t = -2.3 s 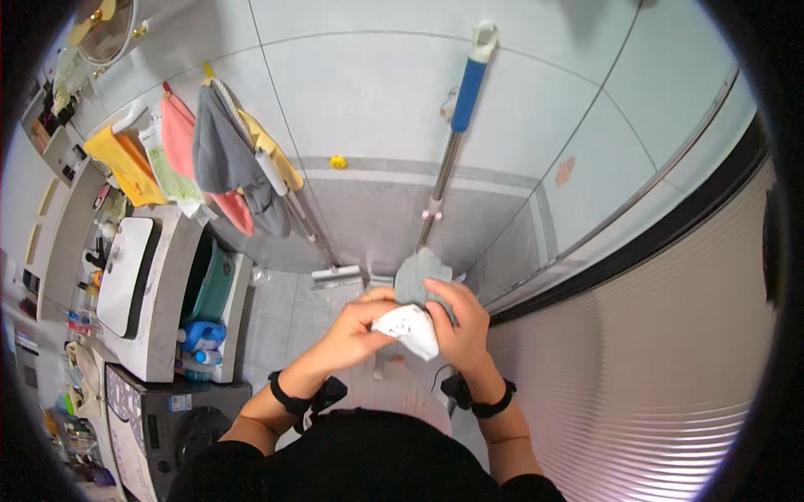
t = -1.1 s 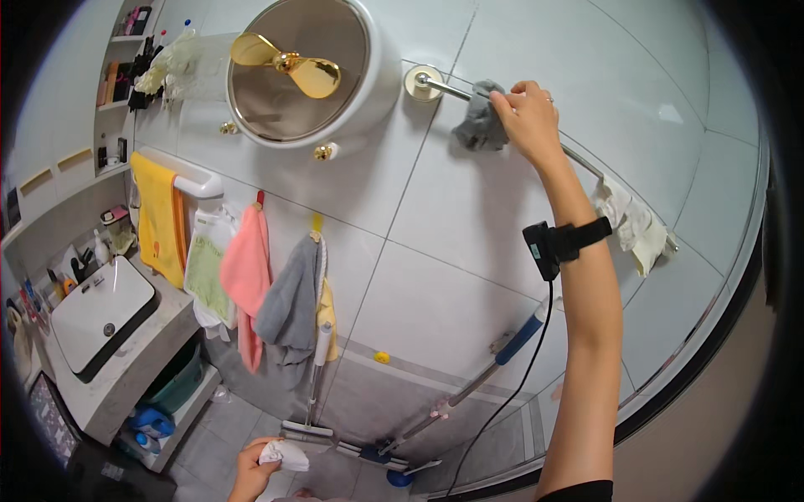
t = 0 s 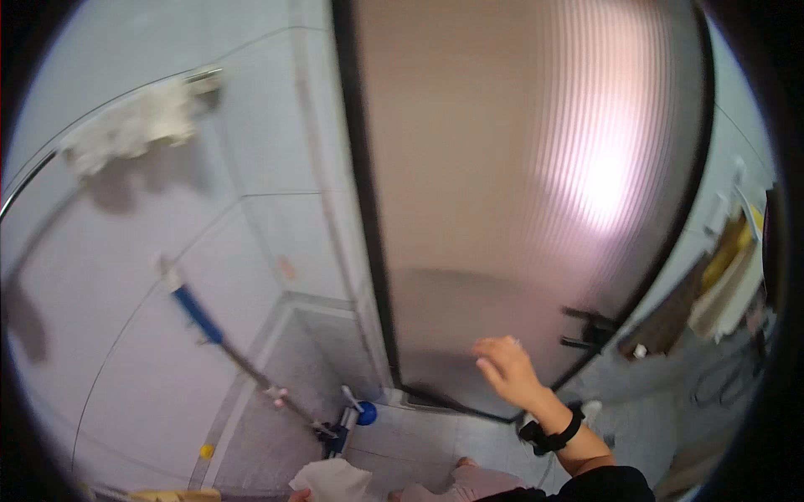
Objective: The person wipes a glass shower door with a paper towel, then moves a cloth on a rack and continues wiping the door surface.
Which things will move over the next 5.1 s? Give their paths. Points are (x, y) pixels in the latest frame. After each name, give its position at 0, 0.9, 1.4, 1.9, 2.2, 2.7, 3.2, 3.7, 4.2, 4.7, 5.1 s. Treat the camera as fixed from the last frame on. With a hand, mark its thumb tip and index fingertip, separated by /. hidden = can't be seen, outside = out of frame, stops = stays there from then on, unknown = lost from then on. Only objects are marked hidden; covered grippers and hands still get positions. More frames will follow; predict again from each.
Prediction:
white paper towel: (332, 481) (620, 281) (656, 179) (700, 93) (682, 200) hidden outside hidden (699, 75) hidden (691, 138)
ribbed glass door with black frame: (515, 213) (548, 212) (549, 203) (529, 173) (550, 193) (578, 203) (561, 171) (570, 164) (570, 196) (557, 175) (554, 229)
left hand: (305, 486)/(317, 472) (607, 304)/(626, 292) (647, 203)/(669, 182) (703, 122)/(716, 101) (676, 214)/(699, 195) unknown
right hand: (482, 365)/(481, 352) (561, 369)/(567, 351) (561, 366)/(567, 347) (563, 363)/(568, 348) (564, 366)/(569, 351) (557, 375)/(564, 357) stops

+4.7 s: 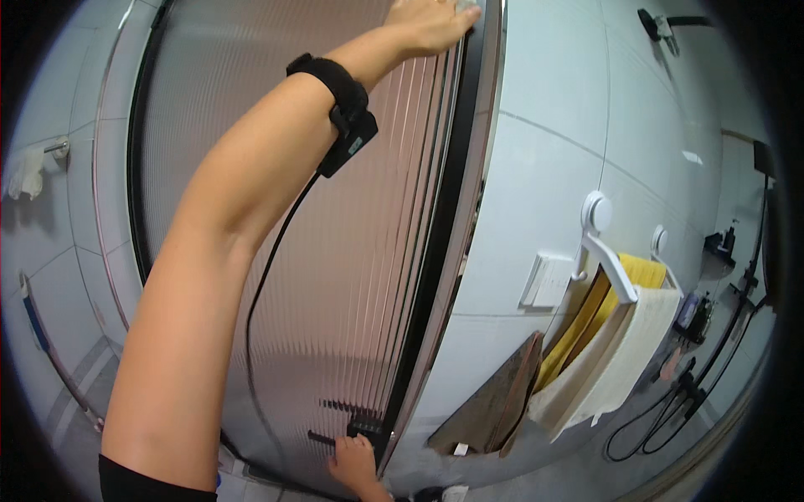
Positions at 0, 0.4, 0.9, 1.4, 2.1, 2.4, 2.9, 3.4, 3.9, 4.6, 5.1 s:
white paper towel: (462, 6) (426, 172) (363, 412) (369, 170) (384, 160) (359, 371) (292, 223) (302, 192) (302, 383) (312, 162) (331, 351)
ribbed glass door with black frame: (308, 251) (301, 306) (293, 260) (271, 231) (283, 267) (279, 273) (313, 300) (316, 313) (308, 297) (314, 302) (319, 270)
left hand: (472, 11)/outside (435, 219)/(445, 173) (347, 424)/(368, 412) (365, 221)/(381, 188) (380, 216)/(402, 178) (337, 386)/(364, 378) (299, 259)/(306, 232) (296, 204)/(298, 171) (289, 394)/(298, 386) (304, 197)/(312, 168) (309, 364)/(329, 353)
right hand: (330, 456)/(339, 445) (335, 453)/(345, 442) (337, 447)/(342, 438) (337, 451)/(343, 443) (336, 453)/(343, 443) (340, 452)/(344, 436) (354, 443)/(360, 426) (358, 439)/(366, 426) (359, 439)/(368, 427) (356, 440)/(366, 428) (360, 448)/(372, 441)

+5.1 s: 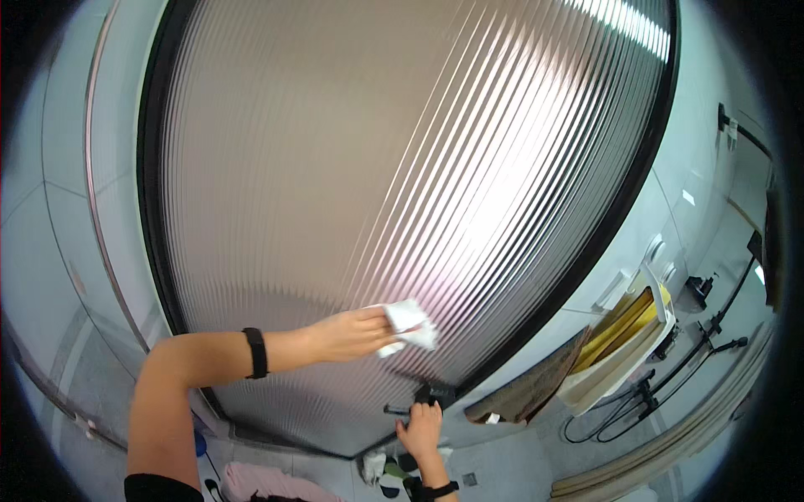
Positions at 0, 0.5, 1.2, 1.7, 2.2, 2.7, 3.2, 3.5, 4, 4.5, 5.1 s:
white paper towel: (407, 326) (511, 44) outside outside outside (645, 95) outside outside outside outside (413, 43)
ribbed glass door with black frame: (364, 220) (375, 215) (371, 194) (370, 194) (375, 181) (376, 173) (377, 169) (364, 165) (363, 183) (366, 173) (369, 192)
left hand: (375, 338)/(408, 328) (501, 100)/(518, 51) (516, 43)/(522, 8) (531, 31)/(544, 10) outside (639, 130)/(646, 106) outside outside outside (410, 15)/outside (391, 64)/(405, 21)
right hand: (398, 420)/(412, 412) (397, 420)/(411, 410) (390, 418)/(403, 409) (392, 413)/(405, 402) (389, 416)/(403, 409) (390, 421)/(402, 411) (400, 412)/(411, 399) (402, 408)/(415, 395) stops

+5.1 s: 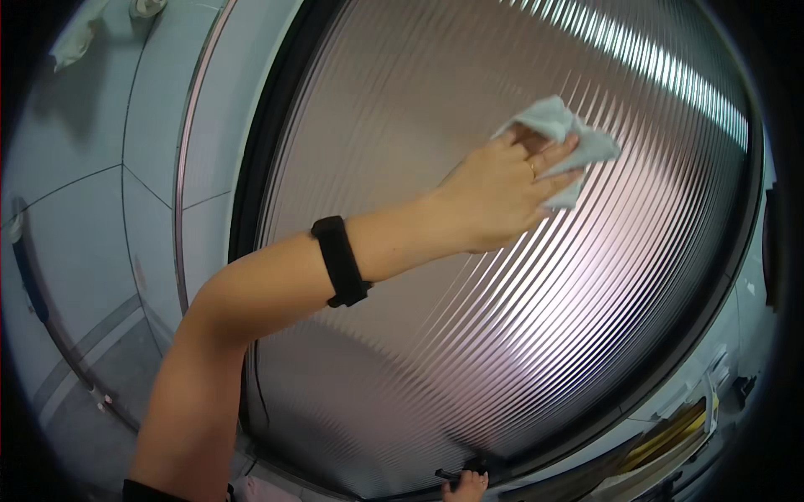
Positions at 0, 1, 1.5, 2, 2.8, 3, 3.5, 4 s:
white paper towel: (562, 144) (260, 257) (291, 205) outside (285, 230) (266, 315) (286, 221) outside
ribbed glass door with black frame: (465, 270) (435, 269) (453, 248) (463, 246) (409, 310) (405, 312) (413, 287) (415, 275)
left hand: (538, 163)/(556, 118) (286, 293)/(267, 256) (314, 252)/(302, 206) outside (310, 282)/(300, 232) (290, 351)/(278, 315) (308, 280)/(300, 221) (419, 2)/outside

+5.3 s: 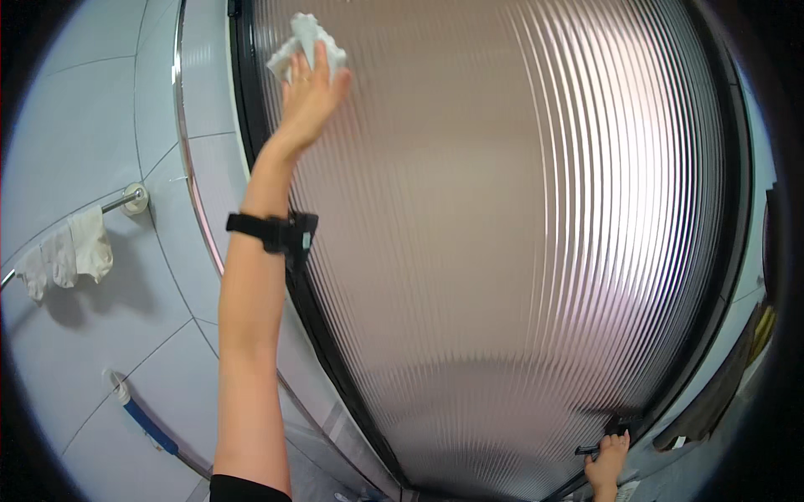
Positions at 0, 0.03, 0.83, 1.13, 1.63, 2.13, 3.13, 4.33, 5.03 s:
white paper towel: (301, 39) (302, 38) (393, 286) (390, 263) (330, 0) (397, 134) (520, 434) (517, 200) (454, 350)
ribbed glass door with black frame: (490, 276) (489, 275) (491, 280) (496, 275) (489, 271) (489, 286) (494, 329) stops
right hand: (588, 459)/(602, 448) (588, 459)/(601, 449) (588, 455)/(600, 447) (591, 453)/(601, 442) (581, 457)/(595, 446) (587, 462)/(599, 454) (530, 428)/(523, 421) (525, 235)/(488, 207) (473, 367)/(438, 350)

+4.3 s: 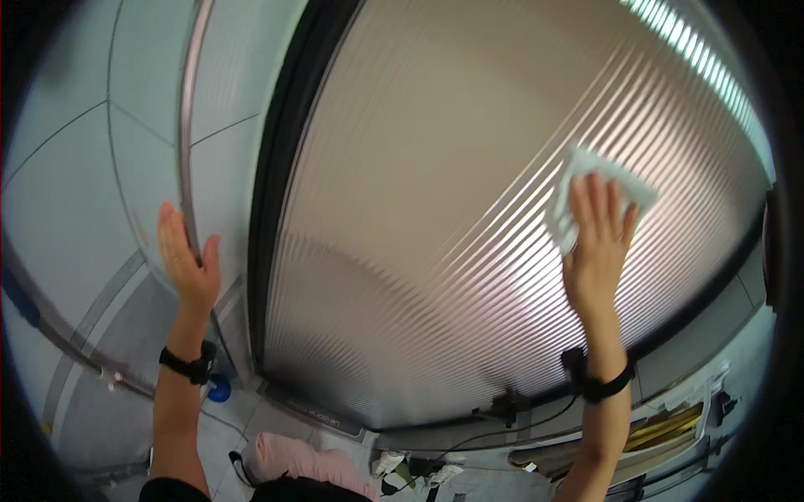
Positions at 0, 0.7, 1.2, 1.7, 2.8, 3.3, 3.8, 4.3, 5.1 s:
white paper towel: (595, 196) (425, 280) (628, 18) hidden (307, 223) (335, 239) (408, 251) (489, 264) outside
left hand: (207, 234)/(173, 212) (209, 233)/(181, 212) (204, 242)/(176, 221) (204, 227)/(168, 204) (195, 217)/(158, 196) (201, 221)/(164, 197) (211, 224)/(173, 202) (212, 223)/(176, 200) (206, 244)/(183, 224)
right hand: (569, 224)/(572, 178) (433, 309)/(408, 272) (599, 31)/outside (504, 154)/(511, 94) (299, 256)/(290, 232) (335, 265)/(326, 240) unknown

